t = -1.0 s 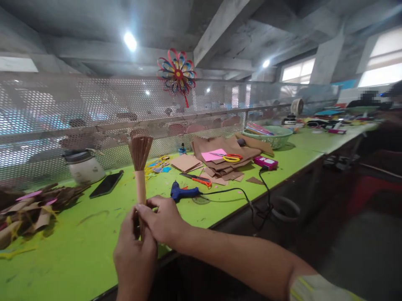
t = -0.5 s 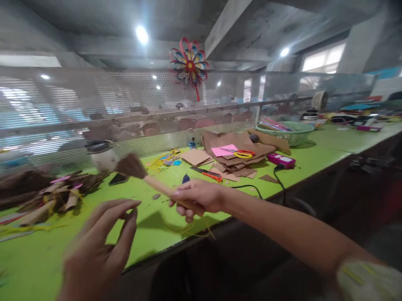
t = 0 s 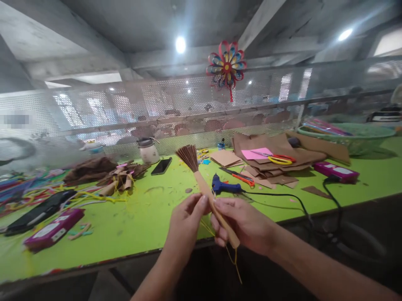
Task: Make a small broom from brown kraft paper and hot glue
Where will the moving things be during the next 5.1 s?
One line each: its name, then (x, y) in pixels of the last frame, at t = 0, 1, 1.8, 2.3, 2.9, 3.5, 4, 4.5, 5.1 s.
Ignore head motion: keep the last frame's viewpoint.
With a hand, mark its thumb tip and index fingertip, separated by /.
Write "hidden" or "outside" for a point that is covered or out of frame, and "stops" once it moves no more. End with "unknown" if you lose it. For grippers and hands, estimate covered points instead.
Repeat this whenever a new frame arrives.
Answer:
small kraft paper broom with yellow string: (207, 193) (186, 201) (181, 205) (177, 199) (172, 192) (181, 174) (207, 166) (180, 213) (184, 214)
small kraft paper sheet: hidden hidden (254, 173) (254, 170) (259, 160) (195, 203) (198, 207) (196, 211) (197, 220)
right hand: (214, 201)/(212, 215) (234, 191)/(231, 193) (268, 184)/(271, 185) (266, 178)/(274, 182) (265, 162)/(272, 164) (198, 227)/(199, 228) (203, 229)/(200, 230) (195, 230)/(194, 235) (211, 217)/(200, 202)

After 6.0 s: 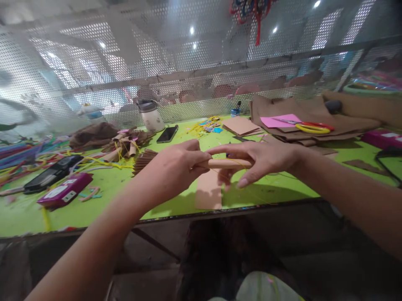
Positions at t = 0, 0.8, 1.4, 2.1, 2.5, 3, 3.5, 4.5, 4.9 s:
small kraft paper broom with yellow string: (200, 164) (194, 186) (194, 184) (190, 189) (191, 195) (190, 198) (189, 196) (190, 202) (189, 201)
left hand: (211, 168)/(210, 169) (202, 185)/(199, 190) (202, 184)/(202, 187) (197, 186)/(198, 185) (200, 192)/(203, 191) (200, 194)/(203, 196) (193, 196)/(201, 184) (201, 199)/(204, 197) (202, 200)/(204, 199)

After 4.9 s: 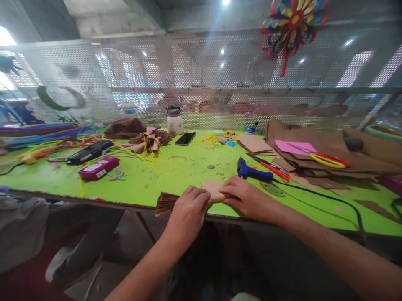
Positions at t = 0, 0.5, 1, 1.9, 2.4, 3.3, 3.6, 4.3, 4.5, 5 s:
small kraft paper broom with yellow string: (200, 199) (202, 200) (202, 200) (201, 198) (201, 198) (201, 189) (201, 187) (202, 182) (200, 171) (200, 156)
small kraft paper sheet: (214, 190) (215, 190) (216, 189) (213, 189) (214, 189) (214, 186) (213, 185) (210, 182) (211, 175) (210, 165)
left hand: (211, 201)/(213, 201) (209, 197)/(208, 203) (211, 199)/(208, 203) (210, 197)/(206, 203) (206, 197)/(206, 202) (207, 190)/(203, 192) (208, 188)/(204, 189) (204, 183)/(204, 184) (200, 178)/(203, 176) (216, 164)/(217, 164)
right hand: (223, 199)/(220, 199) (222, 199)/(223, 198) (223, 200)/(224, 197) (220, 197)/(219, 192) (225, 195)/(221, 197) (224, 188)/(221, 186) (222, 188)/(220, 188) (216, 184)/(219, 188) (216, 179)/(218, 183) (215, 173)/(213, 174)

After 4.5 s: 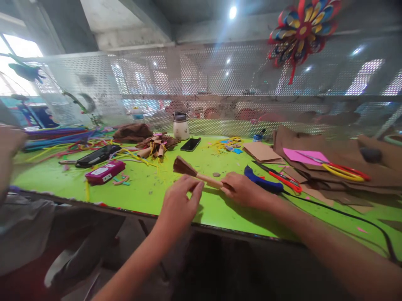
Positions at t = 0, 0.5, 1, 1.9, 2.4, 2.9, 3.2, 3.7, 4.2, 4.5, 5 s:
small kraft paper broom with yellow string: (205, 178) (206, 163) (210, 155) (207, 155) (205, 158) (207, 158) (209, 156) (209, 153) (209, 163) (213, 166) (214, 168)
small kraft paper sheet: (217, 183) (217, 173) (220, 165) (218, 166) (217, 168) (218, 168) (218, 168) (209, 157) (209, 165) (212, 169) (214, 171)
blue hot glue gun: (259, 181) (259, 181) (259, 181) (259, 181) (259, 181) (259, 181) (259, 181) (250, 177) (251, 178) (262, 156) (251, 160)
left hand: (206, 186)/(208, 184) (223, 173)/(224, 172) (231, 166)/(227, 165) (222, 166)/(220, 162) (220, 167)/(218, 164) (220, 169)/(220, 165) (219, 165)/(219, 162) (212, 155)/(211, 155) (211, 160)/(213, 160) (214, 165)/(216, 166) (217, 167)/(220, 167)
right hand: (222, 187)/(224, 191) (222, 182)/(219, 182) (226, 177)/(221, 175) (225, 179)/(229, 173) (223, 179)/(224, 180) (223, 179)/(227, 182) (224, 178)/(227, 177) (262, 183)/(253, 175) (265, 185)/(257, 180) (261, 167)/(254, 167) (253, 165)/(250, 175)

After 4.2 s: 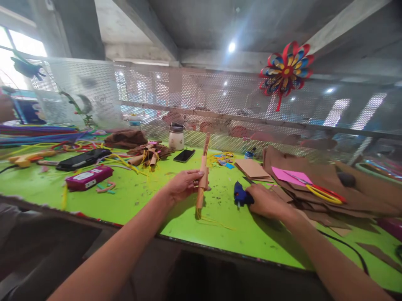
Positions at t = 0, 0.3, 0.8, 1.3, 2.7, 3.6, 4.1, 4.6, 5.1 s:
small kraft paper broom with yellow string: (203, 176) (206, 180) (208, 183) stops
small kraft paper sheet: (203, 179) (205, 183) (207, 186) stops
blue hot glue gun: (242, 196) (254, 174) (243, 177) (243, 178) (243, 179) (244, 180) (243, 179) (244, 179) (247, 176)
left hand: (204, 174)/(207, 174) (208, 180)/(210, 181) (210, 181)/(213, 182) (211, 181)/(213, 181) (210, 182)/(213, 183) stops
right hand: (256, 203)/(248, 197) (252, 185)/(246, 184) (245, 182)/(242, 192) (246, 184)/(244, 194) (243, 185)/(243, 195) (245, 186)/(246, 197) (245, 185)/(246, 195) (246, 184)/(246, 195) (247, 182)/(247, 193)

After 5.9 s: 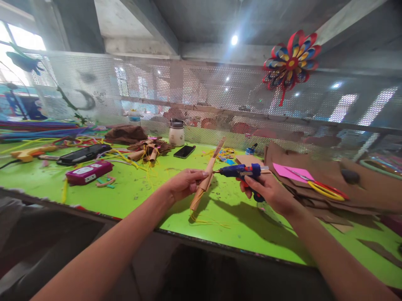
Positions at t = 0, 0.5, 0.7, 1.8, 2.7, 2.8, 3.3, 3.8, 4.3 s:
blue hot glue gun: (244, 173) (243, 174) (242, 177) (240, 180) (240, 178) (240, 180) (243, 181) (238, 184) (238, 184)
right hand: (245, 179)/(244, 190) (244, 180)/(246, 192) (242, 182)/(247, 194) (241, 187)/(245, 197) (241, 184)/(245, 195) (241, 187)/(244, 198) (244, 189)/(248, 201) (238, 192)/(244, 201) (239, 193)/(245, 202)

